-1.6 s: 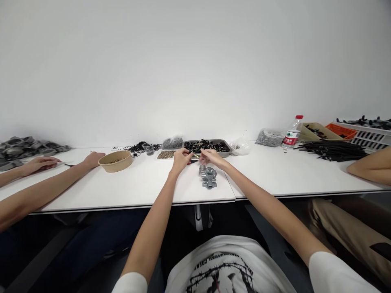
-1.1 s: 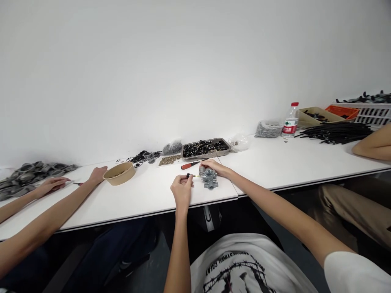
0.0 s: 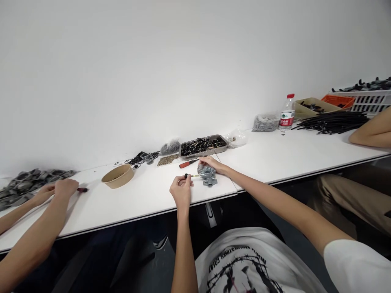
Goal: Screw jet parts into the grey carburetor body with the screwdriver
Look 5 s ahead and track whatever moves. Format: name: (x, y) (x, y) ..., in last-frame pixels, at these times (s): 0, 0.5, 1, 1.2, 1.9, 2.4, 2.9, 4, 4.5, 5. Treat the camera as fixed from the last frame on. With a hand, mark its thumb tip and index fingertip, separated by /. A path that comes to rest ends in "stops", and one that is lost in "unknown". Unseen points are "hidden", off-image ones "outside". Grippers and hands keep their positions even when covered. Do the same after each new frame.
red-handled screwdriver: (187, 164) (187, 164) (187, 164) (187, 164) (187, 164) (187, 164) (187, 164) (182, 160) (157, 161) (157, 164)
brass shaft with black lever: (190, 176) (191, 175) (199, 174) (200, 174) (198, 175) (197, 171) (200, 168) hidden hidden hidden
left hand: (191, 174)/(187, 178) (194, 174)/(189, 178) (198, 174)/(199, 175) (199, 174)/(198, 174) (198, 173)/(197, 172) (203, 173)/(196, 169) (210, 174)/(202, 165) (185, 155)/(182, 156) (156, 156)/(156, 159) (154, 162)/(153, 163)
right hand: (197, 157)/(199, 166) (198, 157)/(199, 166) (199, 157)/(199, 165) (199, 157)/(199, 165) (199, 157)/(200, 166) (206, 153)/(203, 160) (212, 158)/(210, 157) (223, 151)/(222, 156) (224, 151)/(222, 156) (239, 135)/(235, 134)

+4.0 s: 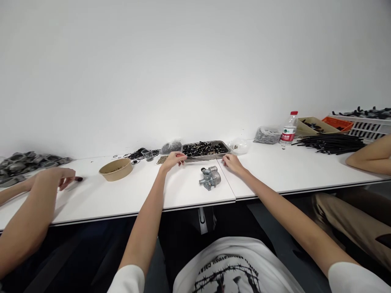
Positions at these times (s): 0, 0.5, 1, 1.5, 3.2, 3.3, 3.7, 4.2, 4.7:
red-handled screwdriver: (184, 161) (157, 159) (157, 162) stops
small brass disc: hidden hidden hidden hidden hidden hidden hidden (239, 146) (214, 151)
left hand: (187, 157)/(184, 157) (158, 155)/(157, 157) (154, 159)/(153, 161) stops
right hand: (225, 158)/(223, 163) (225, 158)/(223, 162) (241, 143)/(238, 143) (235, 150)/(236, 150) unknown

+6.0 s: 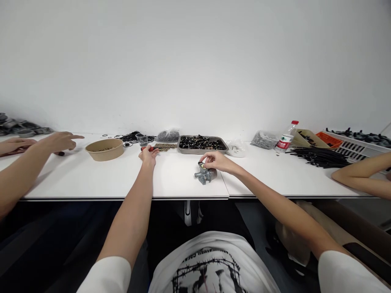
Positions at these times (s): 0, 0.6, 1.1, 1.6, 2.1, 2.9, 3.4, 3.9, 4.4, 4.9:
red-handled screwdriver: (153, 149) (152, 146) (174, 142) (178, 143) (178, 143) (182, 143) (172, 139) (183, 139) (191, 141) (192, 141)
small brass disc: (201, 164) hidden hidden hidden hidden hidden hidden (207, 168) stops
left hand: (151, 146)/(148, 147) (152, 143)/(150, 143) (175, 139)/(175, 140) (178, 140)/(178, 141) (179, 140)/(179, 141) (185, 140)/(183, 141) (174, 133)/(174, 136) (183, 133)/(184, 136) (194, 138)/(193, 139) (196, 139)/(195, 139)
right hand: (203, 166)/(201, 163) (204, 154)/(202, 155) (200, 159)/(199, 156) (199, 159)/(200, 157) (200, 159)/(201, 158) (201, 161)/(201, 160) (206, 173)/(198, 158) (204, 176)/(204, 160) stops

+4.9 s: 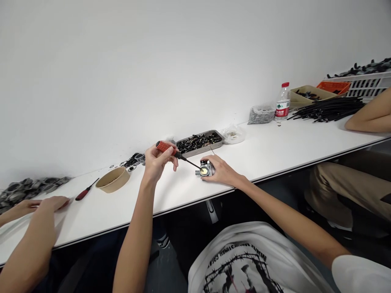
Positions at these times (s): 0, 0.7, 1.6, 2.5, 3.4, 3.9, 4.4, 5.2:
red-handled screwdriver: (172, 151) (176, 152) (212, 156) (199, 152) (195, 151) (189, 147) (194, 147) (194, 143)
left hand: (174, 149)/(175, 148) (178, 149)/(179, 149) (213, 160)/(225, 154) (203, 152)/(208, 143) (199, 151)/(202, 144) (194, 144)/(198, 133) (197, 145)/(200, 140) (198, 138)/(201, 134)

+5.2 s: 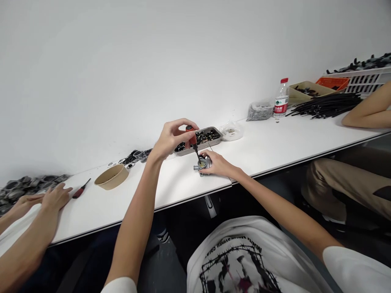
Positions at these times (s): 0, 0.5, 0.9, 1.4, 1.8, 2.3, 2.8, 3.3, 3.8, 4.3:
red-handled screwdriver: (192, 139) (187, 138) (186, 137) (191, 139) (191, 138) (191, 138) (188, 140) (185, 145) (175, 149) (173, 152)
left hand: (196, 134)/(199, 130) (191, 132)/(190, 127) (187, 132)/(187, 123) (191, 136)/(194, 125) (191, 136)/(191, 127) (192, 135)/(191, 126) (191, 135)/(189, 126) (186, 141)/(183, 133) (172, 147)/(172, 141) (171, 149)/(164, 151)
right hand: (199, 171)/(199, 156) (199, 169)/(193, 158) (202, 169)/(192, 160) (200, 152)/(190, 144) (188, 149)/(186, 140) (187, 149)/(185, 139) (201, 172)/(197, 154) stops

